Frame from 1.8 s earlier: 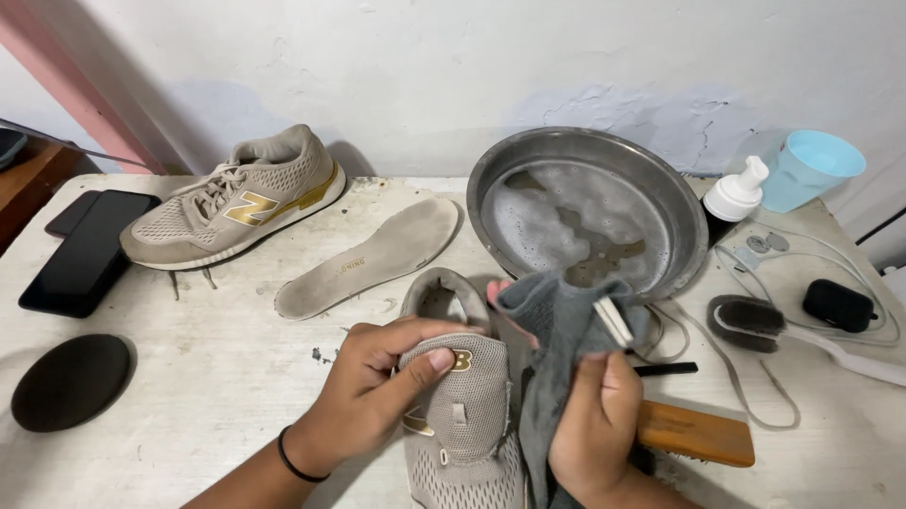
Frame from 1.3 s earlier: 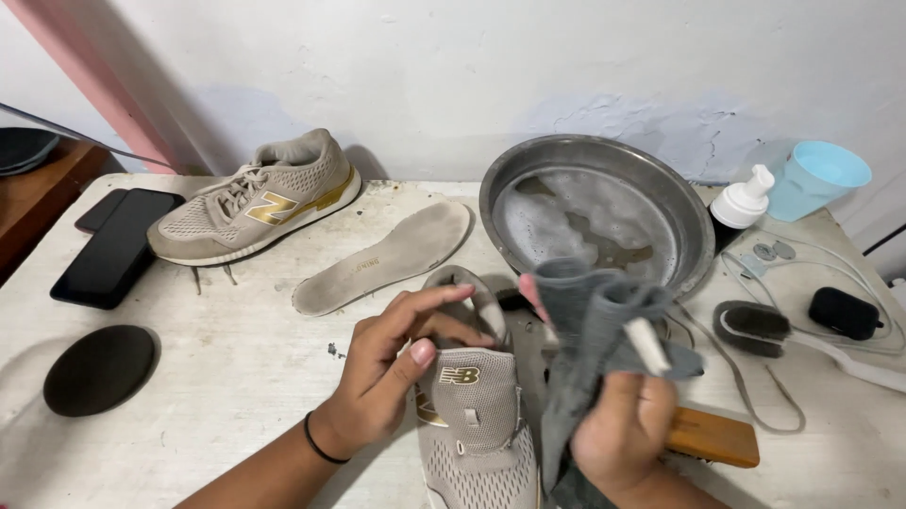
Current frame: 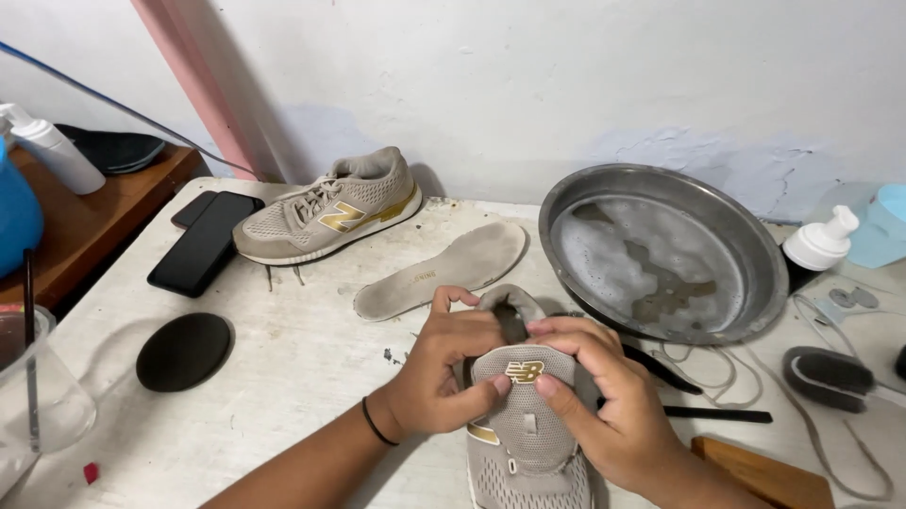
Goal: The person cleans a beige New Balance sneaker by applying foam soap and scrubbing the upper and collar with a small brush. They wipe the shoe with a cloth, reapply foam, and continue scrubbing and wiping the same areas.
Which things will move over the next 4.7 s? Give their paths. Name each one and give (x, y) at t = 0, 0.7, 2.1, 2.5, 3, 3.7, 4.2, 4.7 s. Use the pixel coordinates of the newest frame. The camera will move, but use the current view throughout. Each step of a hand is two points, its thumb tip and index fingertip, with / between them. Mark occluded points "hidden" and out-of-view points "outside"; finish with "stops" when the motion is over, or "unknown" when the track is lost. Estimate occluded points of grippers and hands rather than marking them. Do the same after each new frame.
beige unlaced New Balance sneaker: (524, 417) (533, 399) (544, 410) (543, 413) (540, 409) (550, 407) (550, 405) (539, 404)
left hand: (504, 378)/(503, 375) (515, 379)/(517, 379) (522, 396)/(509, 393) (519, 393)/(509, 394) (535, 382)/(512, 401) (528, 366)/(529, 384) (522, 376)/(537, 378) (512, 367)/(528, 366)
right hand: (542, 381)/(530, 350) (566, 371)/(539, 357) (600, 360)/(552, 357) (578, 408)/(551, 362) (589, 379)/(547, 358) (602, 378)/(559, 364) (604, 382)/(569, 364) (605, 391)/(570, 389)

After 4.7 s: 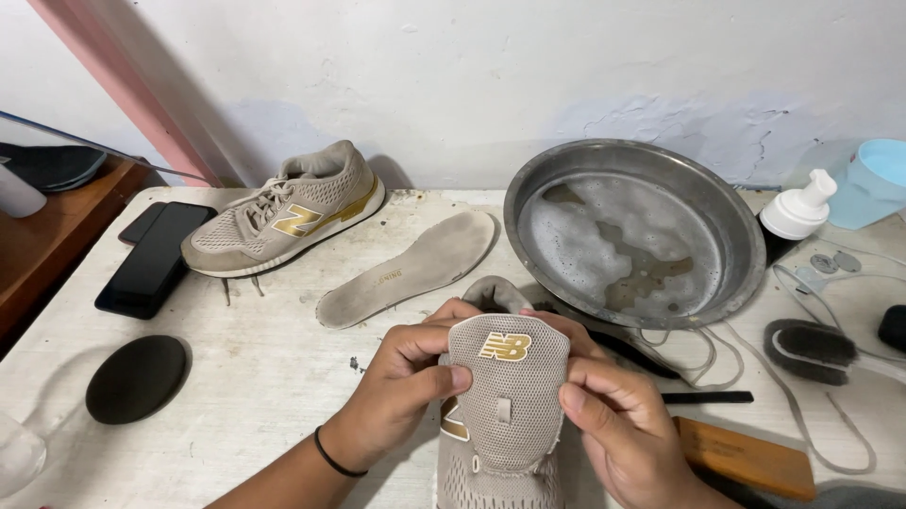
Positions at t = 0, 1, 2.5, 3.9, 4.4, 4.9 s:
beige unlaced New Balance sneaker: (501, 410) (507, 413) (518, 402) (505, 419) (522, 404) (516, 413)
left hand: (470, 374)/(489, 369) (485, 378)/(499, 384) (537, 449)/(513, 406) outside/(571, 388) (529, 425)/(560, 363) (526, 434)/(563, 374)
right hand: (568, 391)/(533, 390) (545, 416)/(506, 361) (551, 400)/(538, 388) outside (748, 353)/(746, 340) (799, 329)/(801, 345)

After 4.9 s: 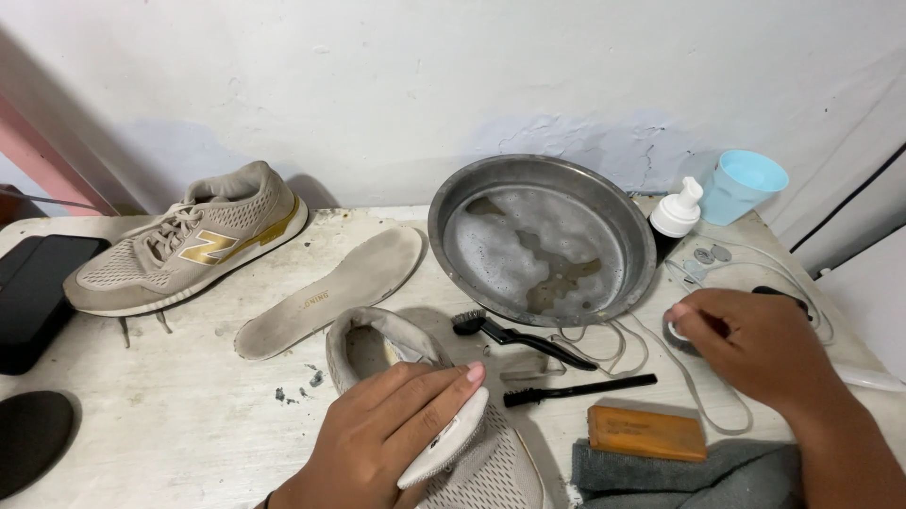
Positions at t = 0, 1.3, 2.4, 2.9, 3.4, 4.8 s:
beige unlaced New Balance sneaker: (436, 417) (409, 398) (395, 395) (416, 399) (416, 397) (401, 399)
black foam soap bottle with white pump: (672, 219) (554, 421) (528, 429) (777, 210) (671, 241) (669, 232)
left hand: (446, 437)/(477, 374) (423, 421)/(437, 330) (432, 414)/(443, 335) (429, 424)/(447, 344) (424, 408)/(441, 341) (413, 384)/(420, 325)
right hand: (685, 312)/(689, 326) (514, 438)/(525, 380) (500, 439)/(489, 381) (757, 206)/(817, 161) (653, 249)/(707, 186) (561, 413)/(568, 394)

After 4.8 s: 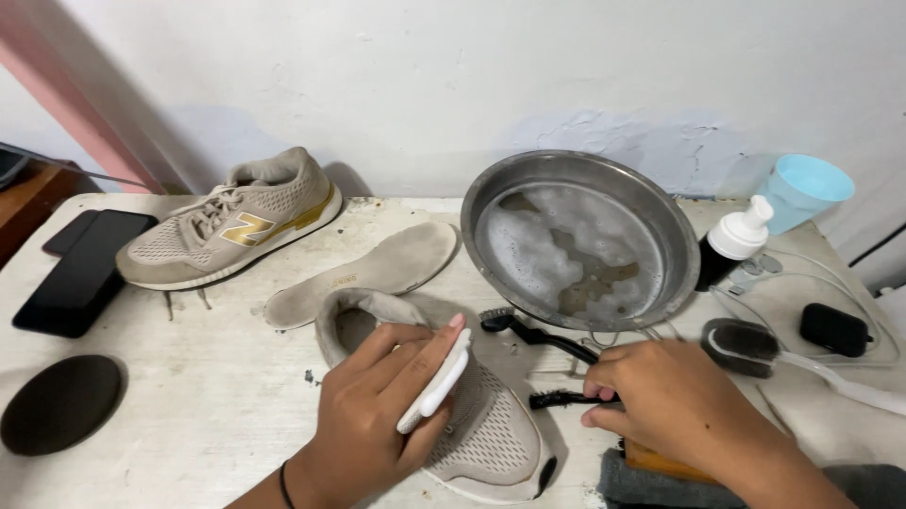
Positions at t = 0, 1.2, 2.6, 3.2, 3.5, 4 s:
beige unlaced New Balance sneaker: (432, 396) (416, 394) (412, 387) (416, 390) (419, 396) (420, 388)
thin straight black brush: (595, 397) (577, 439) (561, 420) (551, 423) (557, 406) (564, 402)
left hand: (444, 381)/(456, 323) (450, 428)/(479, 340) (451, 395)/(475, 339) (461, 413)/(472, 342) (462, 405)/(473, 342) (471, 438)/(487, 351)
right hand: (588, 421)/(597, 402) (574, 422)/(593, 409) (526, 454)/(579, 432) (530, 438)/(573, 424) (522, 453)/(572, 436) (530, 426)/(577, 418)

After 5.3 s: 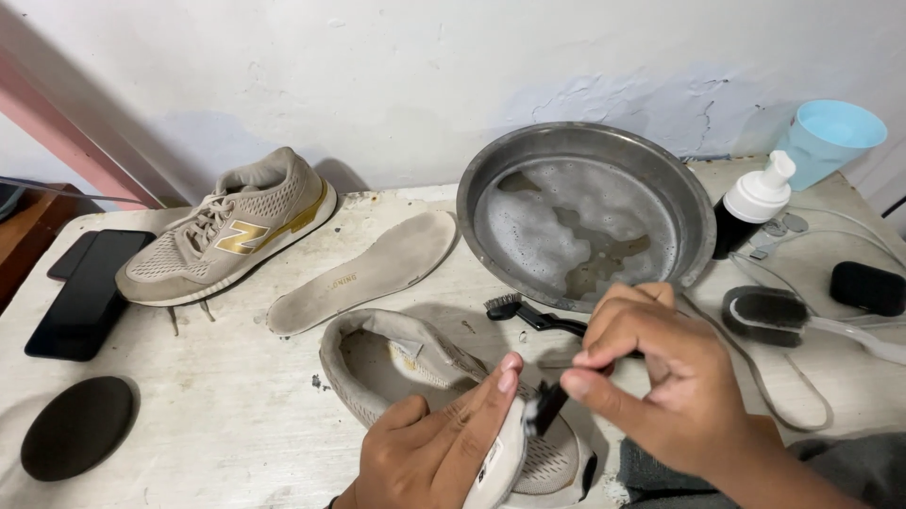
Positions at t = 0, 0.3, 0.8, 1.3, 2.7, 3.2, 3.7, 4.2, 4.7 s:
beige unlaced New Balance sneaker: (450, 399) (451, 400) (454, 407) (459, 411) (467, 422) (468, 425) (465, 432) (461, 434) (455, 425)
thin straight black brush: (587, 373) (570, 409) (567, 412) (573, 411) (579, 394) (586, 374) (573, 391) (568, 394) (563, 390)
left hand: (507, 506)/(508, 377) (514, 506)/(511, 380) outside/(509, 380) outside/(510, 380) outside/(515, 378) (513, 496)/(513, 372) (506, 506)/(514, 374) (499, 482)/(515, 373) (469, 439)/(506, 365)
right hand: (562, 395)/(584, 392) (560, 401)/(586, 399) (557, 405)/(580, 401) (564, 412)/(585, 404) (565, 397)/(592, 393) (562, 394)/(592, 392) (553, 421)/(584, 420) (548, 424)/(579, 424) (541, 411)/(568, 412)

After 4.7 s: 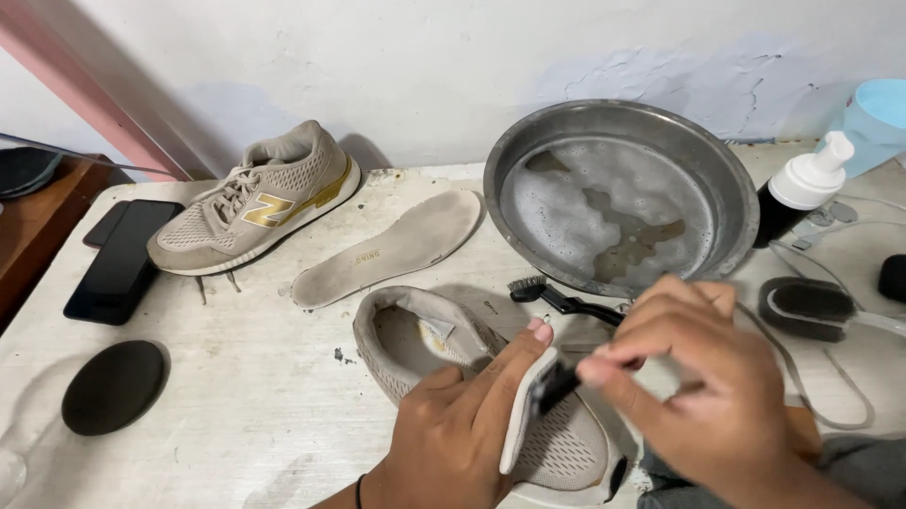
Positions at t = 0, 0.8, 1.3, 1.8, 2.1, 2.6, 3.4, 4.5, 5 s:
beige unlaced New Balance sneaker: (484, 392) (479, 392) (479, 391) (489, 397) (488, 389) (486, 394) (479, 398) (477, 407) (479, 411)
thin straight black brush: (595, 362) (570, 414) (584, 395) (607, 360) (605, 361) (581, 402) (568, 419) (560, 446) (571, 415)
left hand: (498, 406)/(536, 335) (496, 400)/(539, 335) (508, 408)/(537, 335) (511, 408)/(537, 337) (527, 420)/(536, 336) (499, 408)/(543, 339) (507, 424)/(539, 337) (543, 433)/(529, 338) (515, 418)/(530, 344)
right hand: (572, 381)/(599, 384) (565, 405)/(595, 404) (571, 390)/(606, 385) (578, 368)/(613, 374) (571, 390)/(601, 388) (563, 391)/(606, 394) (560, 411)/(598, 407) (541, 444)/(585, 434) (565, 407)/(602, 406)

